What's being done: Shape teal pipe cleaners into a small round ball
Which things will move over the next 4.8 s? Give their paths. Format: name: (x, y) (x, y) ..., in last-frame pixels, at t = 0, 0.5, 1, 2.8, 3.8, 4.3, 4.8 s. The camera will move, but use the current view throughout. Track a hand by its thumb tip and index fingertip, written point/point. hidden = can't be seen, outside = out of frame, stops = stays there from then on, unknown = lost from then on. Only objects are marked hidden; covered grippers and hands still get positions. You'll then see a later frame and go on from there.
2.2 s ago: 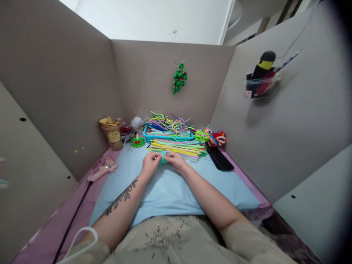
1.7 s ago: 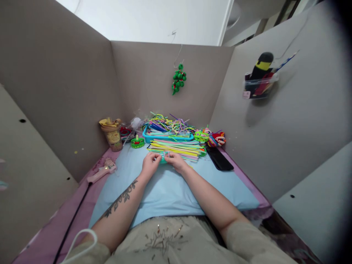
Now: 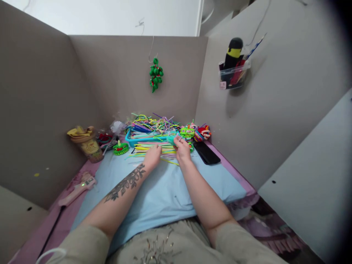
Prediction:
teal woven pipe cleaner ball: (172, 140) (155, 151) (153, 156) (148, 161) (150, 161) (150, 162) (150, 164)
long teal pipe cleaner: hidden (115, 173) (122, 175) (121, 170) stops
left hand: (159, 152)/(161, 153) (139, 153)/(141, 155) (152, 158)/(149, 150) (146, 158)/(143, 157) (146, 160)/(144, 155) (148, 160)/(145, 156) (148, 161)/(149, 159)
right hand: (174, 138)/(174, 139) (157, 151)/(158, 151) (154, 155)/(156, 155) unknown

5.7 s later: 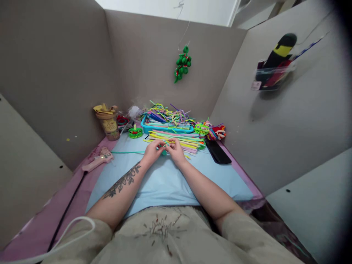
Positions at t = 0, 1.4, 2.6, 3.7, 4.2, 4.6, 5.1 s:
right hand: (166, 146)/(169, 142) (165, 147)/(170, 142) (166, 148)/(161, 147) (167, 148)/(163, 148) (166, 148)/(163, 148) (165, 148)/(163, 149) (167, 146)/(169, 138)

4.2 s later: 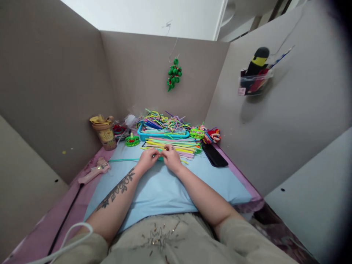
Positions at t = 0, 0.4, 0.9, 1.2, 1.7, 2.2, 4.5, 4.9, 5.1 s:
teal woven pipe cleaner ball: (161, 157) (161, 157) (162, 157) (162, 158) (161, 159) (161, 158) hidden (165, 149) (166, 149)
long teal pipe cleaner: (134, 160) (134, 160) (133, 159) (134, 156) (134, 156) (134, 156) (145, 150) (139, 148) (139, 149)
left hand: (159, 155)/(160, 156) (159, 155)/(159, 157) (158, 154)/(158, 155) (159, 155)/(160, 155) (159, 155)/(160, 157) (159, 155)/(160, 158) (154, 148)/(155, 151) (138, 146)/(137, 144) (135, 148)/(134, 145)
right hand: (163, 154)/(160, 155) (162, 155)/(160, 156) (164, 152)/(165, 145) (161, 155)/(163, 147) stops

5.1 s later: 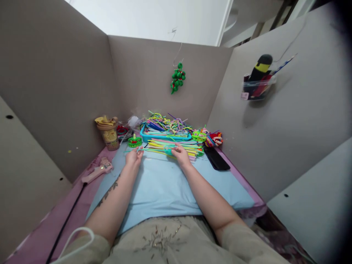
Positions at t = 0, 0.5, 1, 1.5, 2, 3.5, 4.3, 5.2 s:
teal woven pipe cleaner ball: (169, 150) (167, 153) (167, 153) (166, 153) (164, 152) (162, 157) (157, 152) (162, 154)
long teal pipe cleaner: (141, 150) (139, 148) (145, 158) (149, 167) (150, 167) (155, 169) (175, 158) (174, 166)
left hand: (137, 149)/(137, 146) (132, 144)/(130, 144) (144, 148)/(143, 144) (155, 155)/(157, 155) (157, 154)/(156, 154) (160, 157)/(161, 156) (156, 150)/(154, 150) (159, 153)/(157, 147)
right hand: (172, 150)/(173, 152) (169, 152)/(172, 154) (170, 151)/(173, 153) (170, 151)/(172, 153) (169, 152)/(170, 153) (169, 153)/(170, 154) (184, 144)/(183, 145) (164, 155)/(163, 154)

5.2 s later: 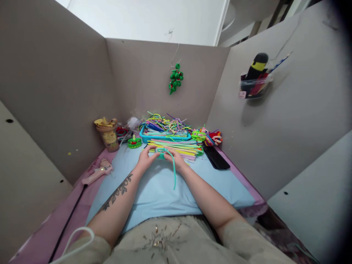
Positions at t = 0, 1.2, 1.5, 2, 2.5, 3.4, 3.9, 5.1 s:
long teal pipe cleaner: (174, 166) (141, 163) (141, 165) (145, 166) (142, 149) (145, 149) (148, 149) (147, 147)
left hand: (158, 153)/(156, 148) (159, 152)/(157, 156) (159, 152)/(158, 153) (163, 157)/(159, 151) (154, 148)/(153, 151) (160, 151)/(157, 157) (161, 152)/(158, 158) (157, 149)/(154, 150)

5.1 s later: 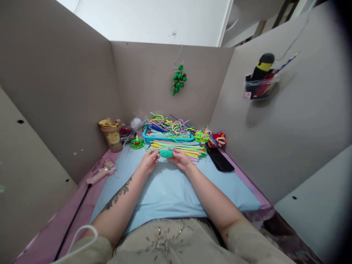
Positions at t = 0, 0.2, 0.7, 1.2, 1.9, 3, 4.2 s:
long teal pipe cleaner: (150, 147) (150, 147) (148, 144) (151, 149) (157, 163) (161, 167) (162, 166)
left hand: (160, 150)/(157, 151) (161, 150)/(157, 151) (163, 153)/(159, 152) (159, 151)/(156, 151) (155, 157)/(155, 160) (157, 158)/(158, 156) (163, 159)/(162, 159)

